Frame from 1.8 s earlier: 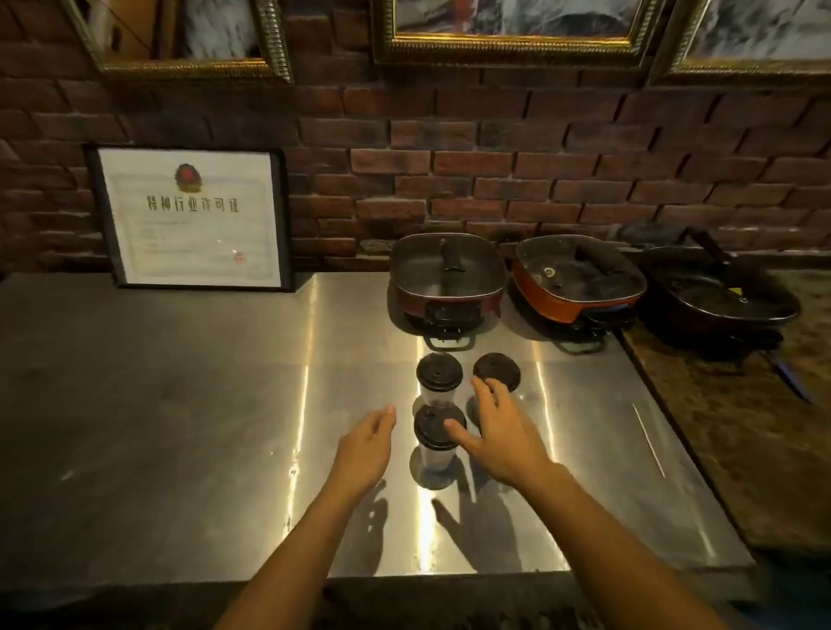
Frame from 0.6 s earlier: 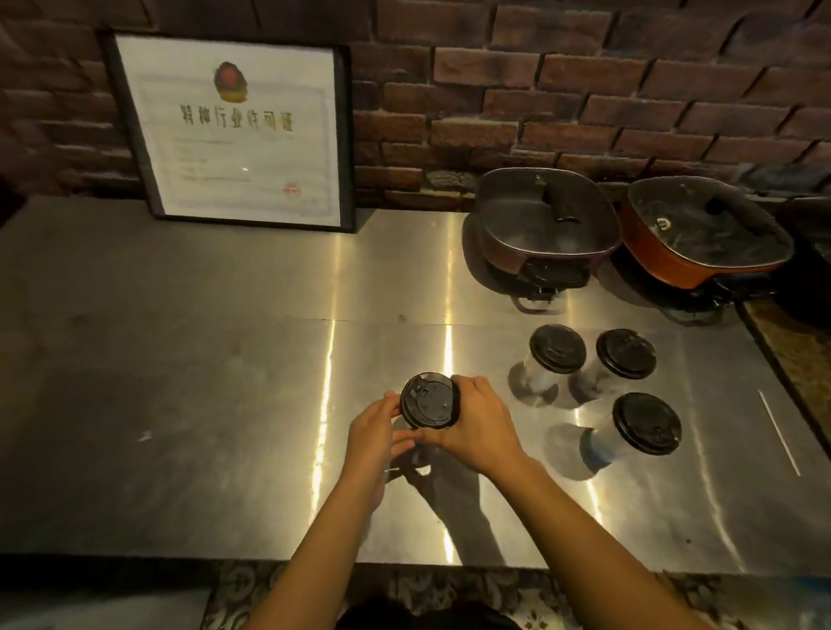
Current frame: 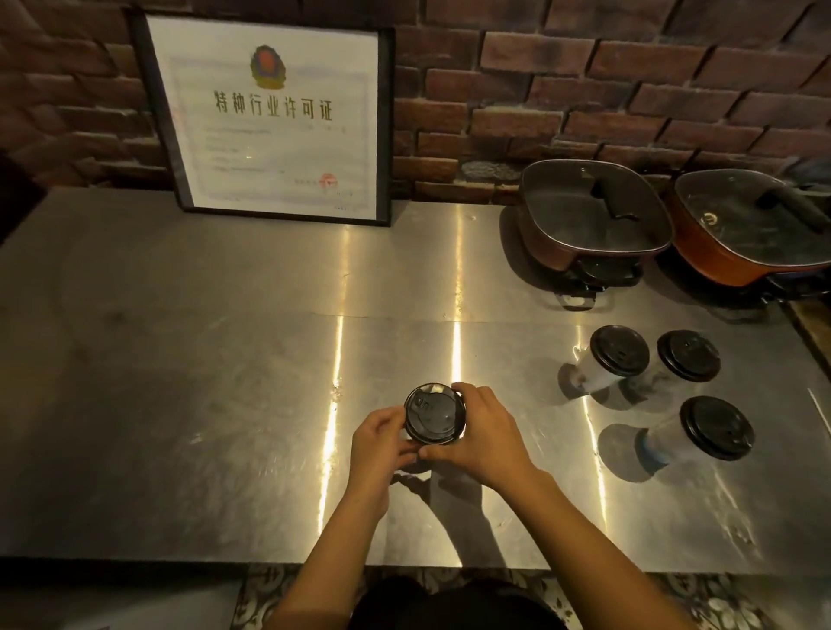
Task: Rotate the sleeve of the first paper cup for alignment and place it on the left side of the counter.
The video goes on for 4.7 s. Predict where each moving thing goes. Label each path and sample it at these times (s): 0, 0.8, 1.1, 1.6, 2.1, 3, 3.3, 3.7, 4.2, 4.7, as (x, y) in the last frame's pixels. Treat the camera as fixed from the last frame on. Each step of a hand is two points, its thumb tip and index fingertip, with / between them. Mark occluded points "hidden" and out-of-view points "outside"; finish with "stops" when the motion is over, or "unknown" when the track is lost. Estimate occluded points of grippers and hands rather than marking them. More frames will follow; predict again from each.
white paper cup with black lid: (434, 417) (456, 427) (460, 425) (466, 426) (471, 440) (461, 436) (461, 438) (448, 442) (449, 430) (521, 416)
left hand: (400, 412)/(405, 409) (415, 389)/(434, 410) (420, 388)/(439, 408) (432, 391)/(449, 402) (494, 369)/(460, 391) (430, 372)/(451, 402) (438, 365)/(458, 391) (400, 388)/(422, 401) (416, 401)/(431, 409) (460, 398)/(462, 391)
right hand: (416, 449)/(449, 385) (465, 373)/(466, 408) (466, 367)/(462, 407) (476, 383)/(471, 408) (496, 401)/(491, 414) (485, 388)/(460, 421) (466, 393)/(460, 384) (429, 447)/(426, 420) (431, 432)/(436, 404) (556, 371)/(544, 389)

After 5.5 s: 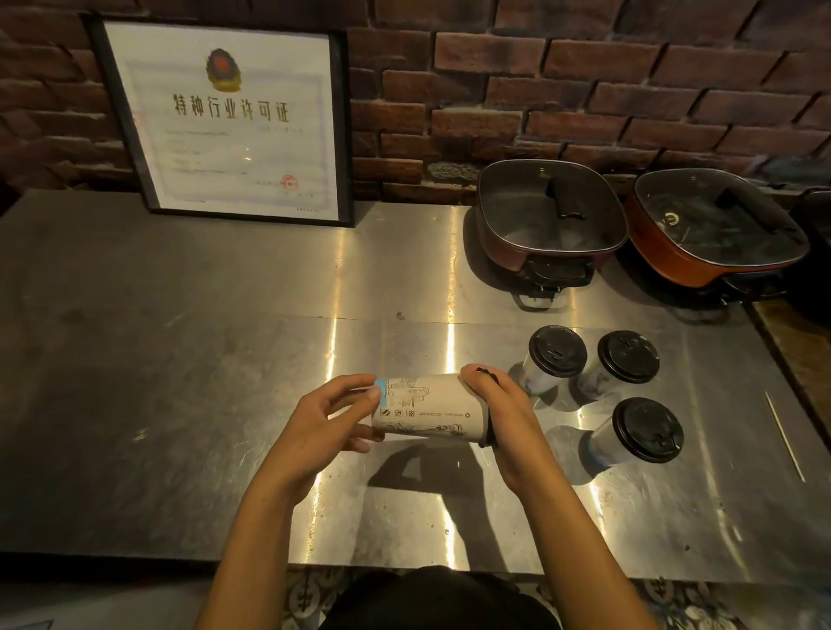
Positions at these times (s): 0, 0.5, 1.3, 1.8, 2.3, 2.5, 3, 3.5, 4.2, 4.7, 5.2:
white paper cup with black lid: (432, 407) (429, 402) (427, 402) (424, 398) (427, 393) (430, 392) (429, 394) (482, 395) (395, 392) (318, 387) (305, 393)
left hand: (373, 392)/(379, 378) (371, 389)/(377, 374) (368, 392)/(373, 375) (366, 399)/(368, 369) (373, 388)/(379, 370) (380, 395)/(379, 364) (387, 371)/(374, 342) (511, 417)/(491, 336) (357, 390)/(360, 372) (284, 386)/(298, 384) (274, 393)/(285, 388)
right hand: (467, 372)/(459, 374) (462, 367)/(460, 362) (455, 364)/(461, 348) (465, 367)/(465, 347) (470, 361)/(470, 337) (469, 359)/(471, 340) (470, 368)/(457, 354) (499, 379)/(456, 372) (437, 362)/(418, 359) (339, 372)/(332, 370) (322, 385)/(322, 378)

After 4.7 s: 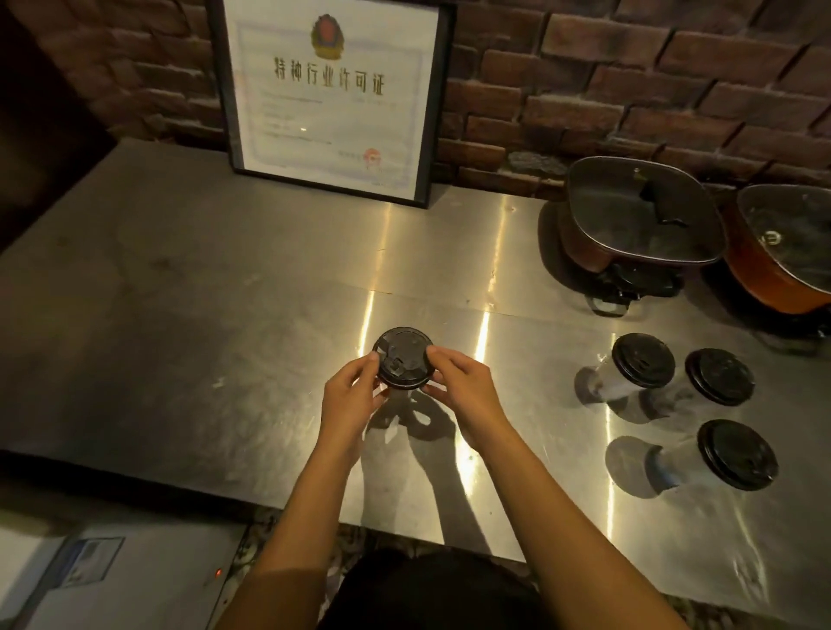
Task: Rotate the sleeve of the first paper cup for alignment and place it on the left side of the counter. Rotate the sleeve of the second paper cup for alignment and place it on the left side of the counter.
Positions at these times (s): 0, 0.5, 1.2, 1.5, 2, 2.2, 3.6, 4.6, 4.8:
white paper cup with black lid: (404, 362) (383, 366) stops
white paper cup with black lid: (714, 459) (714, 459) (714, 459) (714, 459) (709, 457) (682, 455) (522, 429) (527, 446) (530, 465)
left hand: (375, 357)/(384, 357) (359, 362)/(365, 359) (390, 325)/(373, 313) (544, 343)/(544, 333) (720, 445)/(727, 448) (694, 442)/(698, 441) (511, 380)/(523, 399) (551, 389)/(540, 401) (595, 422)/(561, 413)
right hand: (429, 350)/(422, 348) (404, 360)/(402, 354) (492, 345)/(487, 341) (692, 369)/(681, 360) (764, 448)/(743, 442) (738, 449)/(719, 443) (546, 380)/(527, 398) (570, 424)/(548, 432) (586, 445)/(569, 442)

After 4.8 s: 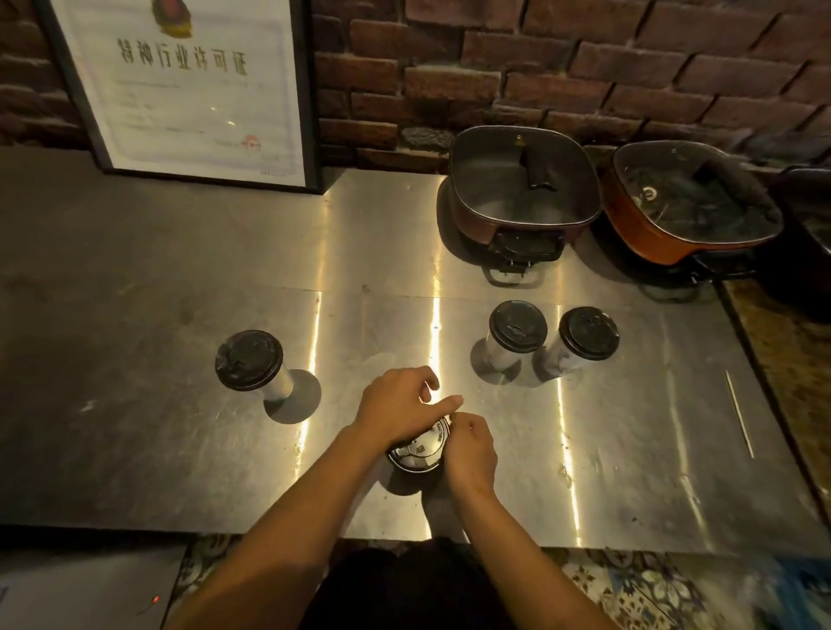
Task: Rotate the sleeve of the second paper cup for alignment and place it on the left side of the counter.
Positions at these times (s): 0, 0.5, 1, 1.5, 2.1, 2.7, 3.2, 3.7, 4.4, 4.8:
white paper cup with black lid: (421, 444) (416, 441) (409, 438) (387, 437) (425, 426) (436, 409) (433, 404) (431, 400) (438, 400) (440, 400)
left hand: (462, 394)/(439, 388) (396, 382)/(414, 406) (374, 363)/(405, 374) (323, 381)/(364, 386) (364, 403)/(366, 410) (387, 394)/(392, 386) (382, 405)/(381, 380) (381, 392)/(383, 372) (385, 394)/(384, 376) (391, 407)/(385, 384)
right hand: (463, 417)/(451, 416) (428, 398)/(417, 407) (432, 394)/(433, 397) (361, 437)/(378, 420) (453, 374)/(449, 399) (480, 373)/(462, 387) (476, 373)/(460, 373) (473, 368)/(461, 360) (477, 368)/(468, 363) (483, 370)/(468, 359)

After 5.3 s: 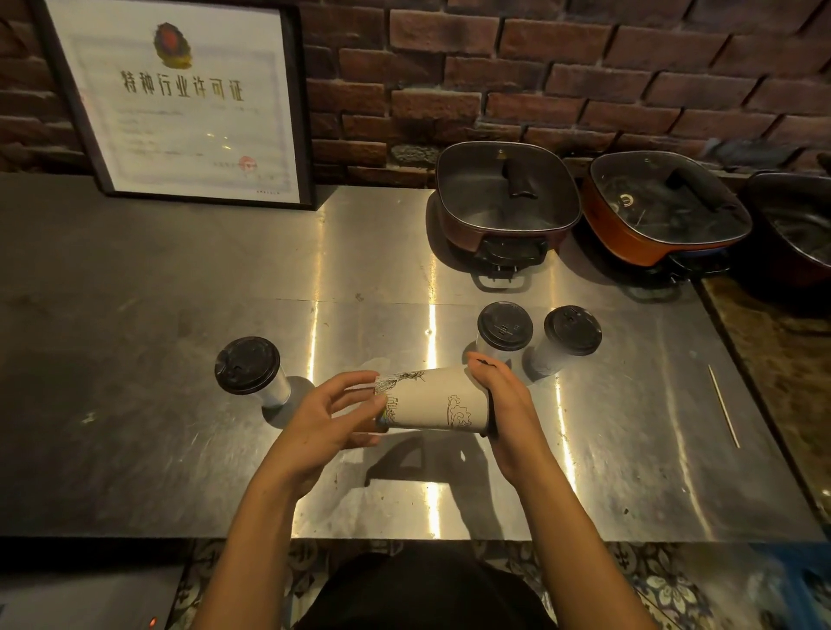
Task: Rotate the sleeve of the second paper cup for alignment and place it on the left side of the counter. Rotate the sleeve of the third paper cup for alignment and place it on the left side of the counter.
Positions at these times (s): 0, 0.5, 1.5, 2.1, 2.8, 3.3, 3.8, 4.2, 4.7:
white paper cup with black lid: (432, 399) (431, 398) (460, 394) (399, 391) (334, 368) stops
left hand: (383, 402)/(380, 378) (383, 405)/(379, 376) (484, 406)/(464, 328) (350, 373)/(355, 356) (318, 369)/(316, 363) (319, 378)/(322, 369) (320, 404)/(343, 417) (446, 336)/(459, 357) (476, 324)/(477, 325)
right hand: (473, 365)/(462, 356) (466, 361)/(461, 352) (477, 371)/(437, 368) (456, 342)/(420, 359) (348, 359)/(346, 355) (347, 364)/(349, 357) (391, 361)/(394, 360) (520, 326)/(520, 311) (517, 336)/(527, 318)

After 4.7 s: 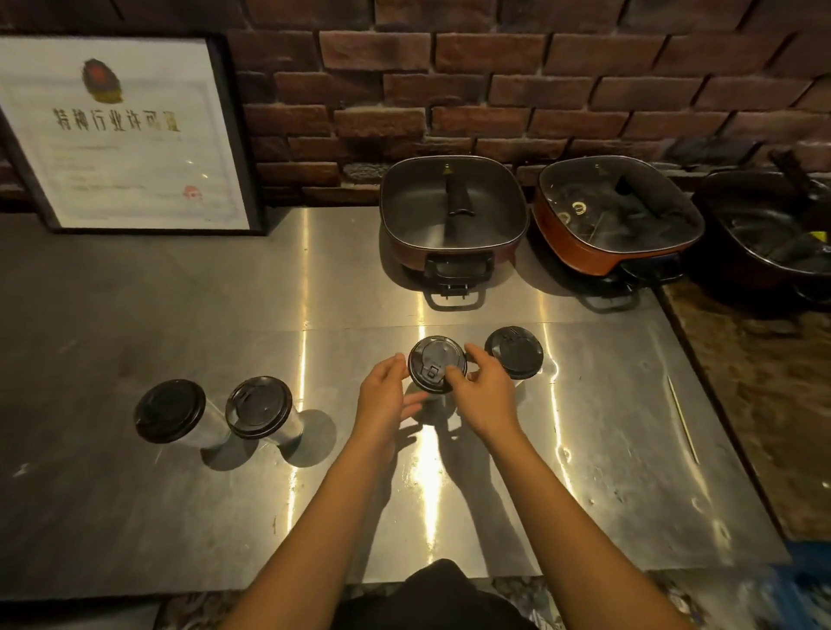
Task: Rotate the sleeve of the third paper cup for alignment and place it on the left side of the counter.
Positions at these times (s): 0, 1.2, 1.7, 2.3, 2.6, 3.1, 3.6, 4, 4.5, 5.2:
white paper cup with black lid: (436, 368) (432, 458) (427, 461) (435, 472) (434, 472) (431, 478) (427, 475) (399, 477) (407, 484) (467, 451)
left hand: (402, 356)/(407, 355) (400, 407)/(413, 420) (406, 419)/(425, 442) (467, 409)/(432, 424) (418, 400)/(425, 431) (385, 429)/(407, 437) (385, 409)/(416, 409) (364, 423)/(389, 419) (371, 440)/(390, 434) (408, 444)/(415, 442)
right hand: (449, 365)/(464, 343) (452, 412)/(438, 426) (443, 418)/(427, 438) (462, 439)/(446, 450) (455, 422)/(447, 426) (436, 427)/(429, 461) (441, 430)/(437, 423) (399, 482)/(392, 454) (395, 490)/(398, 460) (503, 411)/(496, 423)

